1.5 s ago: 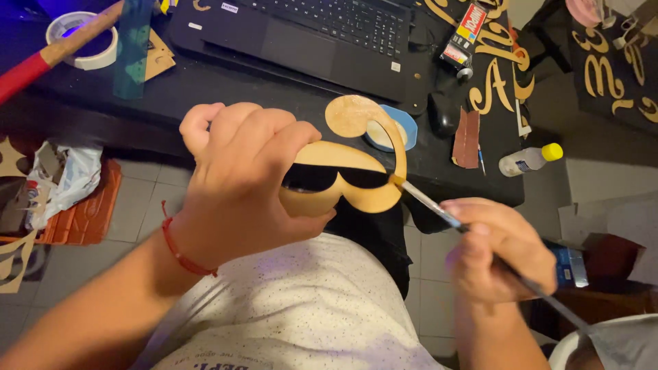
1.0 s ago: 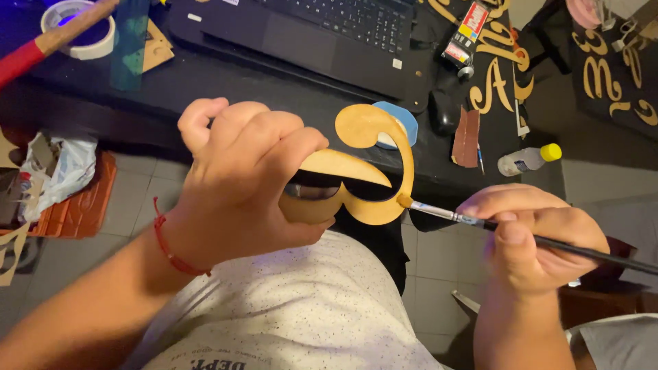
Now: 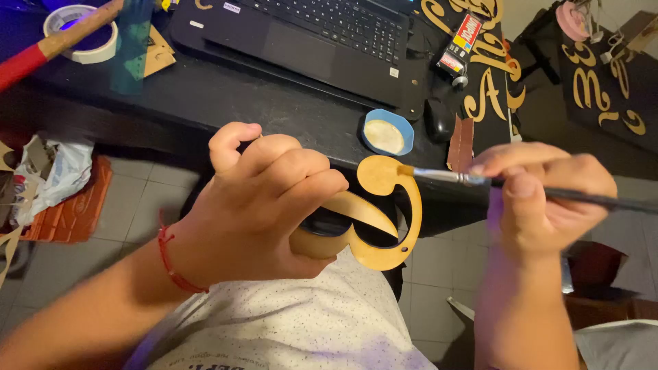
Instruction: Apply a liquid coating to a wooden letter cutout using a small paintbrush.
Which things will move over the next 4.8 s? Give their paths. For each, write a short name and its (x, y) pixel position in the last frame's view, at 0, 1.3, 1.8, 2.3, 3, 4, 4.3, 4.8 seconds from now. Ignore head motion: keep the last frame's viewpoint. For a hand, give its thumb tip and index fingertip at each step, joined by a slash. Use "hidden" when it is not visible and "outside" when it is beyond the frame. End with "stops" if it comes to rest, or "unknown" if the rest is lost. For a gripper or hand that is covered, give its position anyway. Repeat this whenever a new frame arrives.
wooden letter B cutout: (353, 209) (357, 220) (368, 221) (371, 221) (375, 218) (363, 175) (343, 156) (303, 132)
black-handled paintbrush: (529, 189) (539, 232) (546, 226) (574, 257) (584, 234) (533, 282) (505, 241) (381, 167)
left hand: (329, 223)/(336, 185) (313, 241)/(332, 201) (321, 241)/(341, 200) (322, 237)/(346, 205) (338, 234)/(352, 200) (331, 205)/(338, 158) (327, 167)/(319, 142) (289, 156)/(289, 122)
right hand: (517, 180)/(529, 190) (522, 211)/(532, 230) (517, 207)/(517, 219) (545, 238)/(544, 241) (589, 223)/(610, 235) (514, 266)/(516, 272) (486, 217)/(490, 228) (351, 159)/(355, 165)

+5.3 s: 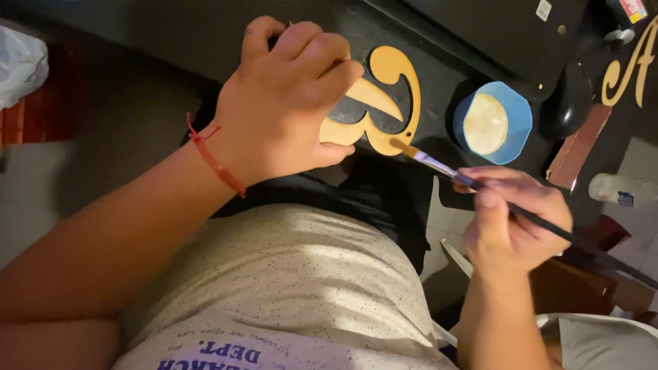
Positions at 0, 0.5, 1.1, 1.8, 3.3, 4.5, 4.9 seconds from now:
black-handled paintbrush: (522, 213) (516, 181) (520, 190) (520, 189) (466, 208) (493, 149) (493, 153)
left hand: (334, 145)/(345, 79) (340, 145)/(343, 79) (335, 124)/(343, 73) (332, 112)/(349, 73) (347, 120)/(351, 68) (342, 117)/(349, 69) (356, 109)/(351, 68)
right hand: (480, 185)/(487, 191) (455, 160)/(461, 164) (470, 170)/(479, 175) (482, 162)/(483, 174) (427, 197)/(432, 196) (424, 136)/(440, 129) (418, 136)/(432, 134)

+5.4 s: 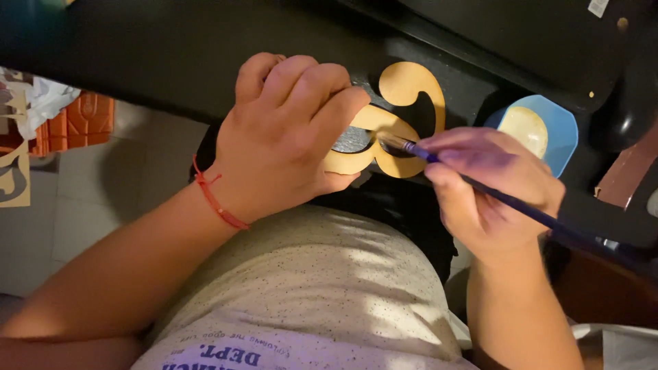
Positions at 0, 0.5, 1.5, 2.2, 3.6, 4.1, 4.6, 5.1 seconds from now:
wooden letter B cutout: (374, 119) (379, 120) (374, 122) (377, 122) (372, 135) (365, 123) stops
black-handled paintbrush: (516, 205) (538, 266) (489, 270) (476, 278) (646, 202) outside (624, 234) (490, 220)
left hand: (378, 154)/(357, 98) (356, 140)/(358, 100) (370, 161)/(359, 103) (352, 154)/(360, 103) (282, 151)/(323, 122) (300, 161)/(312, 158) (332, 203)/(342, 185) (336, 209)/(341, 175)
right hand: (434, 170)/(450, 169) (496, 243)/(504, 236) (467, 240)/(471, 243) (457, 240)/(459, 250) (594, 169)/(604, 170) (619, 167)/(618, 182) (629, 235)/(631, 228) (453, 206)/(454, 200)

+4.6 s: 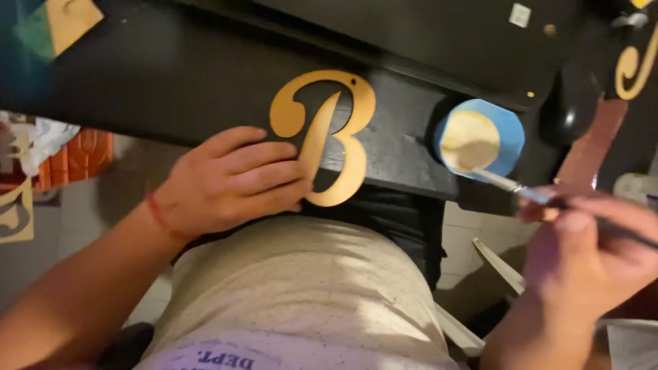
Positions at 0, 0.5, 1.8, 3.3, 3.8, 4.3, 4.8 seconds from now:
wooden letter B cutout: (323, 132) (322, 128) (366, 194) (413, 333) (411, 334) (396, 327) (389, 302)
black-handled paintbrush: (565, 208) (443, 204) (552, 317) outside outside outside outside
left hand: (303, 201)/(310, 183) (308, 206)/(309, 174) (324, 258)/(292, 290) (340, 364)/outside (339, 366)/outside (338, 366)/outside (332, 351)/outside
right hand: (567, 208)/(572, 202) (410, 194)/(412, 190) (498, 291)/(509, 289) outside outside outside outside

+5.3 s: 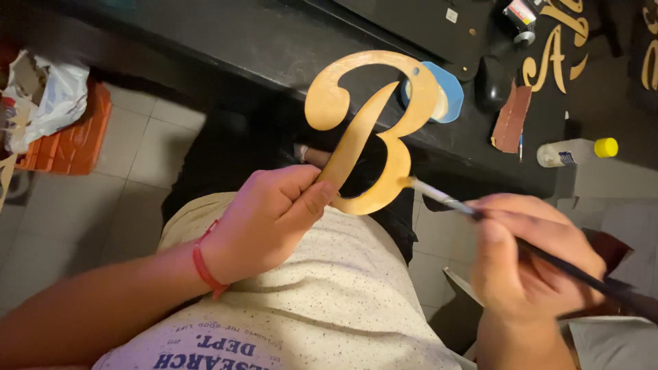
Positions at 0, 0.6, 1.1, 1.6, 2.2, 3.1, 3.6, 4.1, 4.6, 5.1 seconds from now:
wooden letter B cutout: (367, 125) (366, 121) (364, 124) (362, 133) (364, 149) (376, 165) (377, 169) (378, 169) (380, 169) (375, 161)
black-handled paintbrush: (533, 248) (461, 283) (548, 254) (537, 270) (540, 200) (541, 197) (550, 174) (545, 190) (541, 173) (565, 195)
left hand: (330, 185)/(302, 215) (329, 180)/(304, 214) (326, 185)/(303, 215) (325, 191)/(295, 220) (325, 206)/(288, 233) (329, 214)/(287, 238) (327, 218)/(284, 240) (329, 219)/(288, 240) (330, 219)/(289, 239) (328, 214)/(290, 238)
right hand: (488, 224)/(489, 222) (443, 278)/(448, 272) (520, 240)/(520, 236) (510, 247)/(507, 248) (493, 195)/(504, 199) (520, 207)/(525, 194) (549, 187)/(558, 171) (533, 191)/(547, 178) (515, 166)/(527, 162) (570, 187)/(583, 186)

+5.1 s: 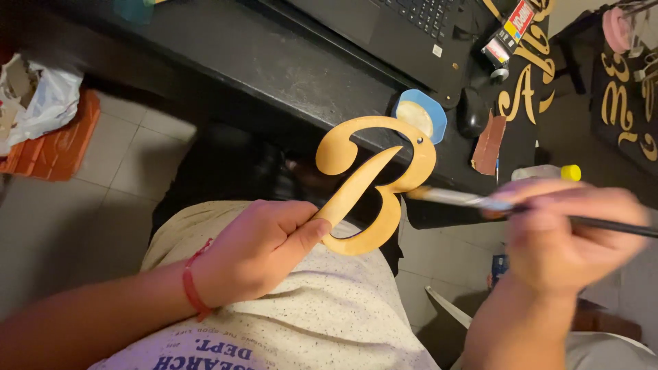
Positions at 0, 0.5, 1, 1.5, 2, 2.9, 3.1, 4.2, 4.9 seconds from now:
wooden letter B cutout: (370, 177) (360, 173) (358, 173) (318, 122) (284, 125) (306, 135) (318, 136) (315, 138) (319, 145)
black-handled paintbrush: (535, 212) (533, 199) (568, 169) (493, 128) (483, 128) (520, 179) (503, 218) (508, 232) (510, 224)
left hand: (326, 224)/(289, 246) (322, 220)/(285, 243) (320, 220)/(286, 243) (301, 167)/(297, 194) (305, 186)/(300, 176) (315, 171)/(321, 173) (329, 172)/(338, 175) (326, 181)/(330, 178) (326, 186)/(337, 183)
right hand: (538, 205)/(549, 205) (507, 184)/(513, 189) (574, 168)/(575, 168) (492, 125)/(492, 125) (464, 123)/(464, 122) (523, 173)/(512, 178) (494, 215)/(502, 209) (490, 230)/(498, 224) (507, 218)/(509, 220)

